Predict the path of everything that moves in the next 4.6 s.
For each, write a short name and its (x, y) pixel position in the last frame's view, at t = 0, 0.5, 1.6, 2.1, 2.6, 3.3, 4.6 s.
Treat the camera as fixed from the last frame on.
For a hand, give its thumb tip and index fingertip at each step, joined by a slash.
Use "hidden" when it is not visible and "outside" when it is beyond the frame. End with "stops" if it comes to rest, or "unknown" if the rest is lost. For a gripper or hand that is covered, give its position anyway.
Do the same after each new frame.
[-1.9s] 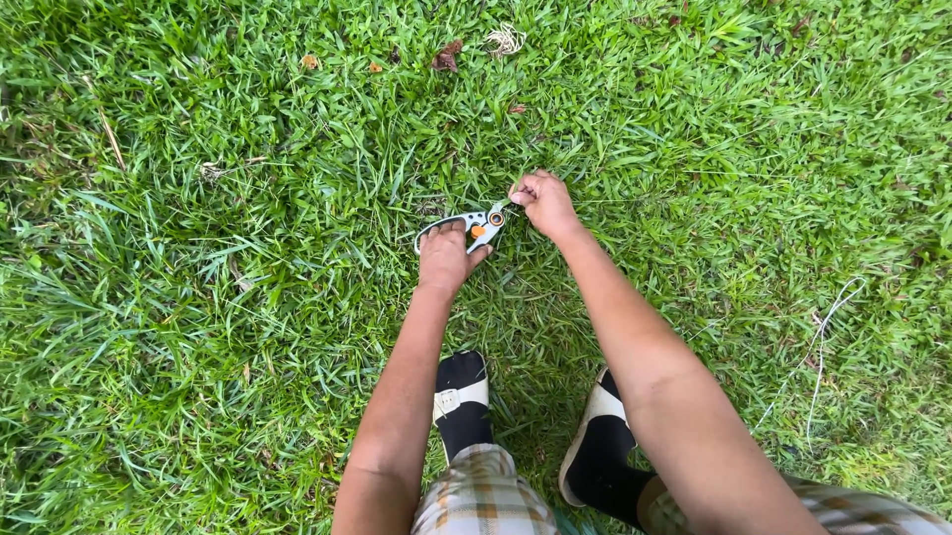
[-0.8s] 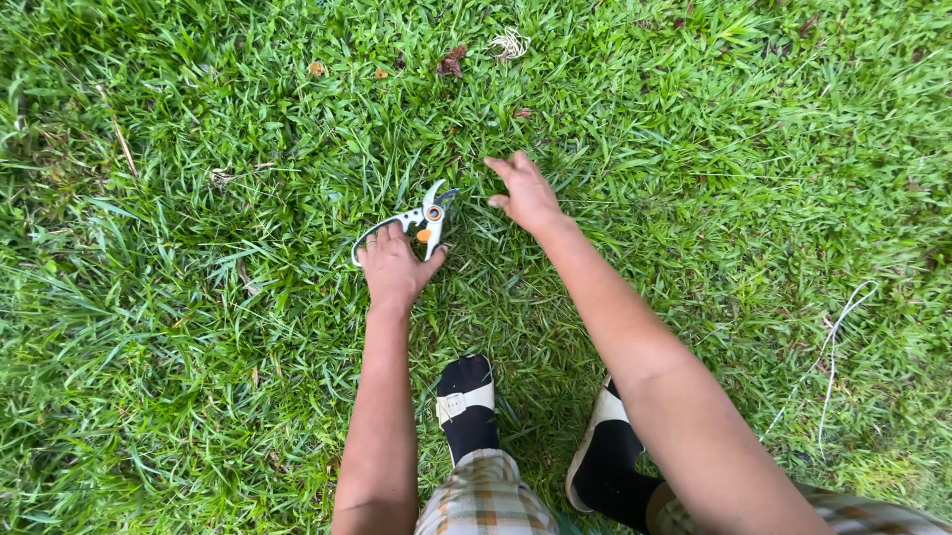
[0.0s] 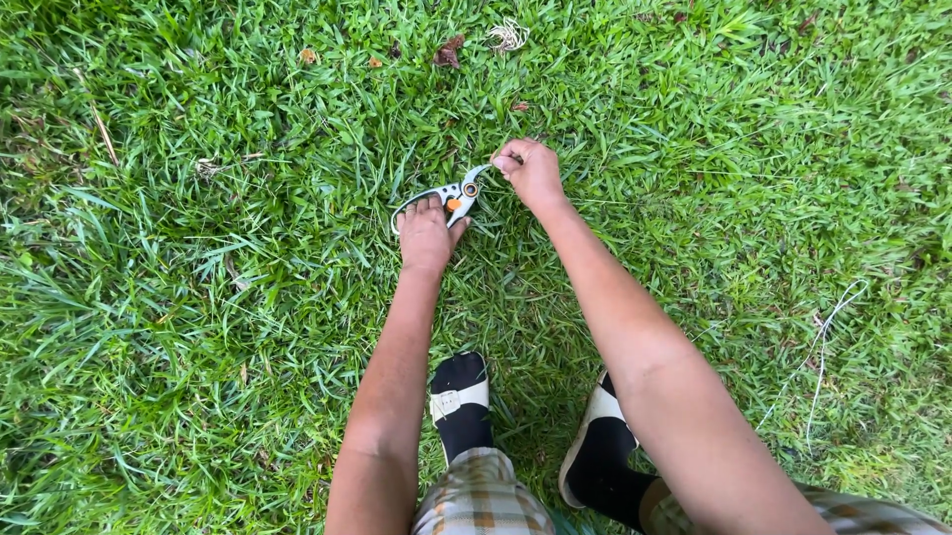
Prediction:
white pruning shears with orange lock: (452, 199) (407, 175) (460, 187) (468, 197) (466, 194) (443, 190) (426, 181)
left hand: (469, 223)/(432, 200) (443, 200)/(384, 183) (472, 214)/(439, 187) (484, 230)/(445, 193) (477, 219)/(447, 194) (466, 216)/(418, 192) (452, 210)/(400, 185)
right hand: (495, 160)/(497, 162) (534, 157)/(531, 126) (506, 166)/(506, 160) (509, 160)/(510, 159) (507, 163)/(510, 160) (503, 187)/(516, 147) (477, 193)/(494, 152)

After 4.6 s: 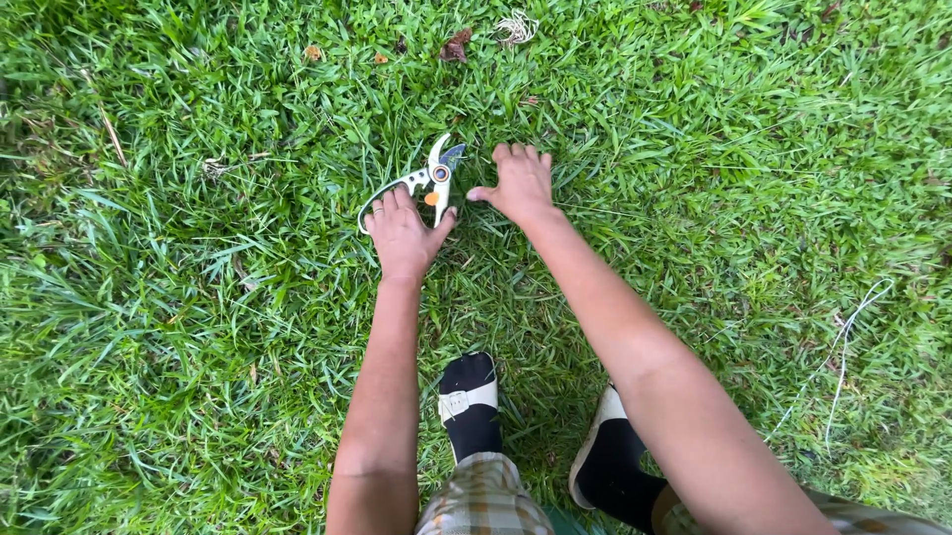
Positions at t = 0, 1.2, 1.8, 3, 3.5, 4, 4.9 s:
white pruning shears with orange lock: (427, 186) (430, 206) (476, 236) (484, 244) (501, 244) (500, 263) (534, 271)
left hand: (453, 214)/(401, 189) (452, 235)/(404, 207) (492, 268)/(452, 234) (500, 278)/(463, 236) (512, 278)/(483, 238) (511, 292)/(479, 245) (544, 311)/(511, 256)
right hand: (478, 197)/(495, 155) (484, 210)/(500, 185) (506, 201)/(508, 195) (537, 228)/(536, 223) (541, 221)/(537, 220) (619, 204)/(617, 206) (598, 253)/(592, 250)

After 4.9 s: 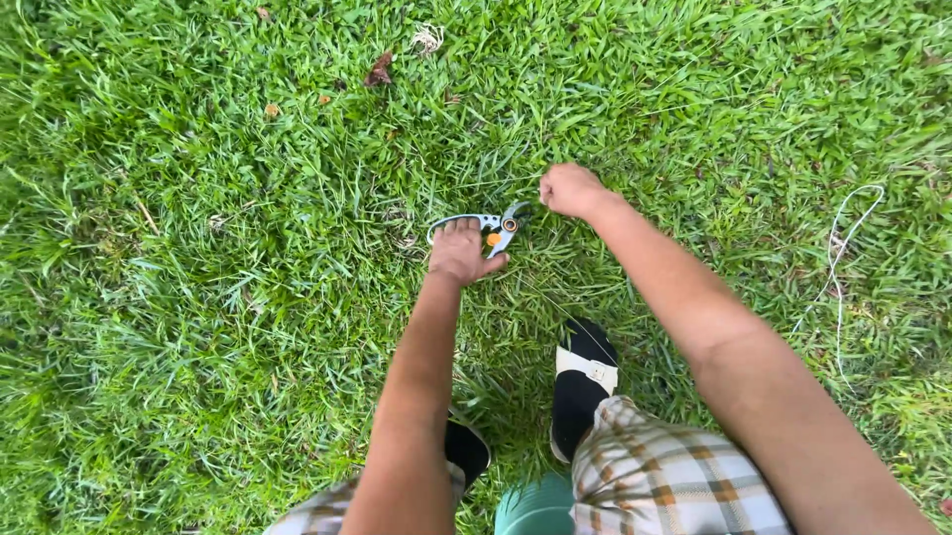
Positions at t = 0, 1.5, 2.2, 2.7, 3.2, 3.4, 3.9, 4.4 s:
white pruning shears with orange lock: (492, 230) (495, 219) (522, 218) (523, 221) (515, 224) (522, 219) (531, 227) (526, 230)
left hand: (507, 265)/(471, 222) (515, 244)/(477, 226) (540, 244)/(503, 225) (542, 242)/(501, 223) (535, 243)/(496, 231) (541, 246)/(498, 221) (545, 257)/(509, 229) (538, 258)/(506, 233)
right hand: (552, 201)/(547, 200) (551, 189)/(564, 186) (553, 194)/(557, 192) (552, 194)/(557, 192) (556, 173)/(567, 176) (565, 205)/(588, 195) (565, 199)/(569, 197) (570, 182)/(576, 179)

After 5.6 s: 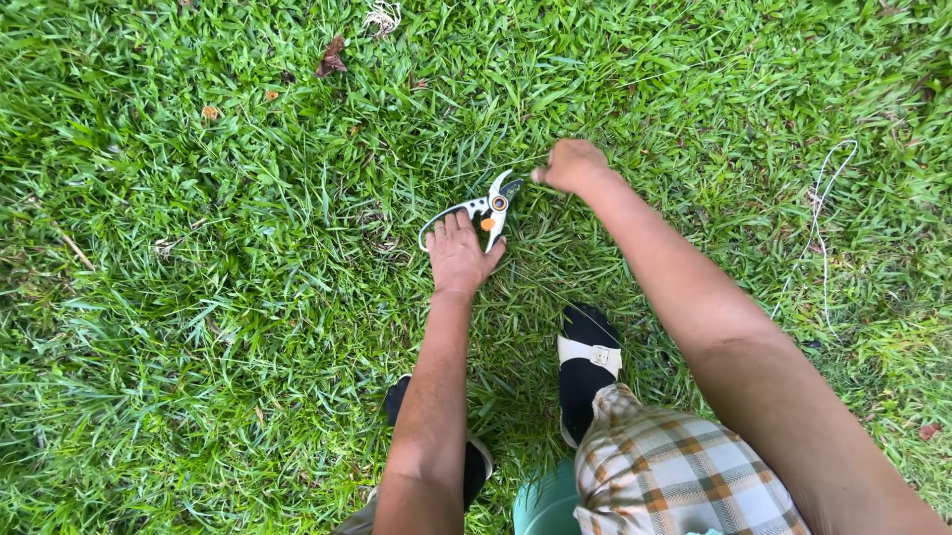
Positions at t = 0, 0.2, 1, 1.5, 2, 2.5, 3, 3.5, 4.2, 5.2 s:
left hand: (502, 241)/(459, 214) (503, 249)/(462, 215) (503, 238)/(472, 217) (501, 247)/(462, 215) (512, 244)/(471, 211) (507, 232)/(476, 212) (507, 250)/(467, 216) (516, 240)/(479, 210) (503, 258)/(468, 221) (494, 250)/(457, 217)
right hand: (531, 176)/(555, 177) (535, 192)/(549, 189) (531, 170)/(541, 167) (540, 172)/(541, 169) (538, 173)/(533, 172) (529, 166)/(535, 167) (546, 186)/(547, 182) (540, 180)/(535, 183) (540, 202)/(538, 200) (531, 200)/(549, 191)

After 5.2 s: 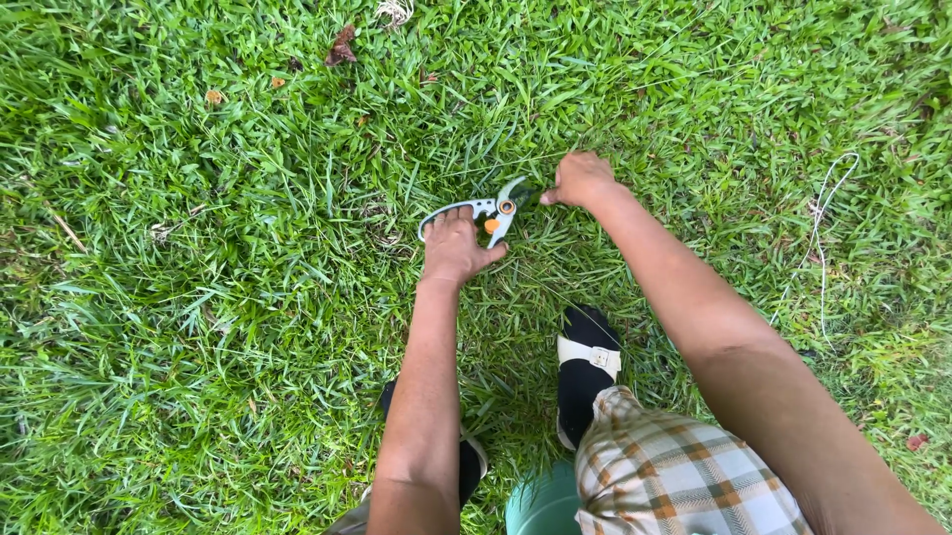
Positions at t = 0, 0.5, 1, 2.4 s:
right hand: (542, 201)/(561, 194) (562, 201)/(565, 195) (565, 186)/(569, 181) (560, 188)/(554, 187)

